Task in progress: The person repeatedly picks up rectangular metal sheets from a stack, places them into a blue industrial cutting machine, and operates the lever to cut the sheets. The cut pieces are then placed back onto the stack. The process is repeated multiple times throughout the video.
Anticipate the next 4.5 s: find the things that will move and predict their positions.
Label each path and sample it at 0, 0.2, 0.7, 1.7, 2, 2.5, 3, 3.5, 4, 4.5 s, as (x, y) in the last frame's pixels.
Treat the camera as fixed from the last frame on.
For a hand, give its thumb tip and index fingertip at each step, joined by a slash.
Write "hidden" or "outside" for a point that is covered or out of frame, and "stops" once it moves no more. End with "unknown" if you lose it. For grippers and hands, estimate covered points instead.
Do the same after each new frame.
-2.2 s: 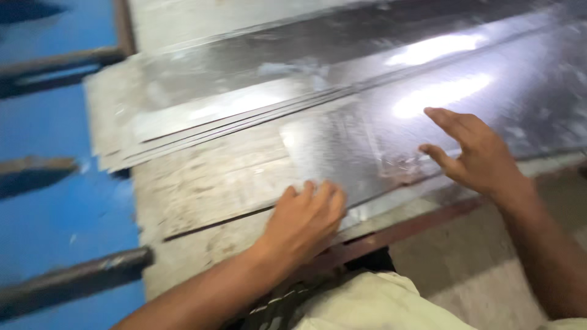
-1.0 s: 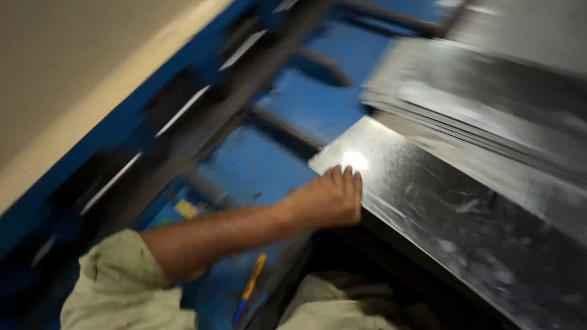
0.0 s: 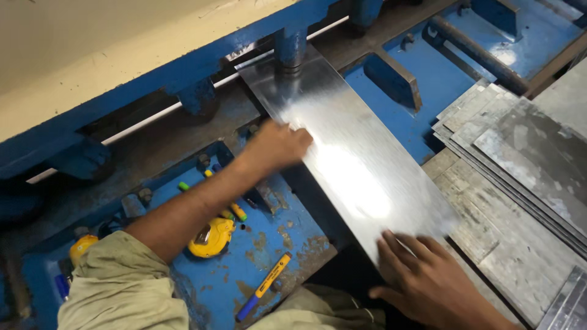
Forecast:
galvanized metal sheet: (344, 147) (330, 129) (326, 96) (325, 89) (324, 89) (328, 93) (323, 90) (324, 88) stops
left hand: (299, 146)/(300, 138) (276, 140)/(284, 126) (293, 123)/(295, 111) (284, 114)/(287, 89) (283, 114)/(286, 90) (283, 116)/(286, 92) (279, 113)/(285, 88) (279, 111)/(284, 88) (285, 112)/(287, 87) (285, 114)/(289, 87)
right hand: (380, 291)/(384, 242) (350, 244)/(350, 193) (356, 176)/(347, 130) (394, 123)/(383, 96) (393, 123)/(383, 96) (395, 122)/(382, 96) (386, 119)/(377, 92) (386, 116)/(377, 90) (392, 118)/(382, 91) (392, 118)/(382, 92)

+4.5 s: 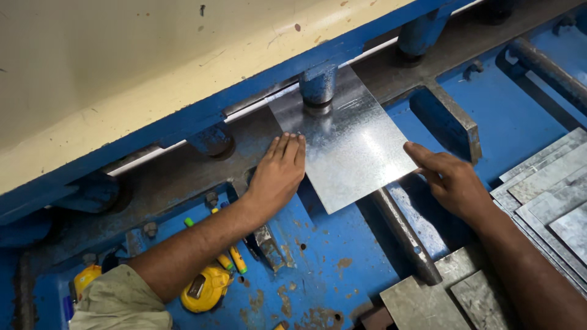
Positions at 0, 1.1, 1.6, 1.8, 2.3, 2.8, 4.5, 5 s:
galvanized metal sheet: (341, 139) (319, 146) (294, 134) hidden hidden hidden hidden hidden
left hand: (293, 164)/(299, 136) (342, 213)/(295, 152) (307, 182)/(287, 162) (308, 202)/(305, 197) outside outside outside/(459, 307) (452, 278)/(452, 235)
right hand: (418, 173)/(407, 143) (409, 156)/(425, 114) (527, 235)/(534, 192) unknown

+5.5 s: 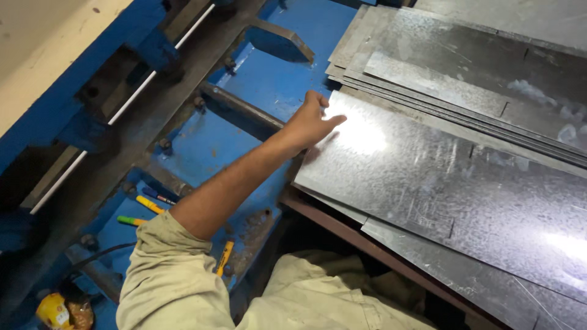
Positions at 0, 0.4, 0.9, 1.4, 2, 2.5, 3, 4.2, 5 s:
galvanized metal sheet: (477, 197) (429, 189) (315, 165) (314, 151) (290, 120) (278, 129) (274, 122) (269, 113) (270, 112)
left hand: (345, 118)/(325, 103) (293, 112)/(284, 94) (220, 177)/(238, 149) (251, 170)/(249, 166) (205, 126)/(205, 120) (214, 135)/(211, 127) (213, 133)/(210, 125) (204, 131)/(200, 118) (200, 132)/(199, 119)
right hand: (526, 262)/(538, 241) (494, 251)/(498, 230) (424, 227)/(420, 206) (342, 114)/(339, 94) (292, 72)/(296, 67) (282, 77)/(284, 64) (296, 91)/(292, 74) (305, 92)/(296, 75) (306, 91)/(295, 75)

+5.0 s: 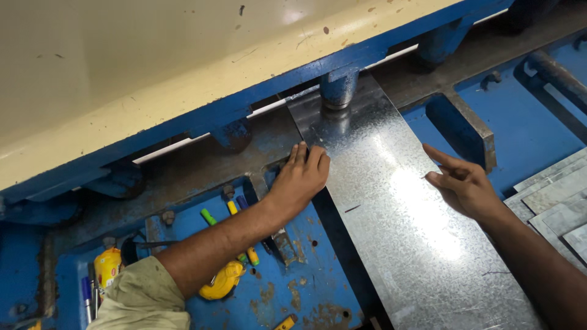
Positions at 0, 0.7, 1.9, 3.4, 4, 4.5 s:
galvanized metal sheet: (404, 200) (391, 211) (397, 204) (399, 194) stops
right hand: (434, 174)/(427, 149) (419, 173)/(414, 148) (422, 173)/(419, 148) (428, 170)/(422, 145) (424, 170)/(419, 145) (428, 168)/(421, 143)

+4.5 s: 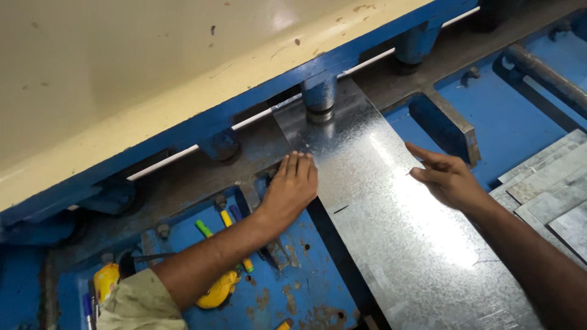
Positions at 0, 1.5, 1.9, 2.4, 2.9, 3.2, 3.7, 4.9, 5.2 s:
galvanized metal sheet: (390, 199) (366, 178) (356, 156) (349, 145) stops
left hand: (307, 173)/(307, 153) (315, 195)/(325, 166) (319, 188)/(320, 168) (309, 167)/(309, 147) (306, 166)/(307, 145) stops
right hand: (416, 168)/(408, 145) (388, 119)/(406, 78) (437, 218)/(422, 163) (421, 182)/(414, 149) (422, 176)/(413, 144) (421, 176)/(412, 143) (410, 174)/(406, 139) (416, 176)/(411, 141) (416, 175)/(411, 140)

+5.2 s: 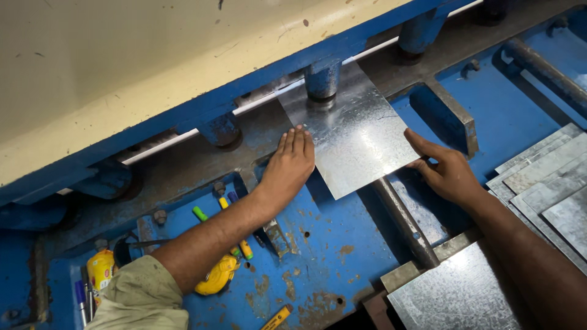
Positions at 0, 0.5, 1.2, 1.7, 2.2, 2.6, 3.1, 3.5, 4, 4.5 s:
galvanized metal sheet: (347, 131) (344, 132) (313, 127) (258, 126) hidden hidden hidden hidden hidden hidden
galvanized metal sheet: (454, 293) (454, 293) (454, 293) (454, 293) (454, 293) outside outside outside (429, 226) (389, 187)
left hand: (301, 153)/(304, 131) (301, 155)/(301, 132) (288, 158)/(276, 144) (296, 154)/(291, 145) (289, 127)/(291, 129) (400, 287)/(404, 283) outside (464, 317)/(484, 306) (301, 152)/(308, 136) (282, 139)/(287, 118)
right hand: (412, 165)/(408, 130) (405, 168)/(409, 127) (373, 130)/(383, 100) (477, 197)/(478, 170) (567, 321)/(563, 286) outside outside outside (437, 286)/(411, 240) (355, 220)/(345, 187)

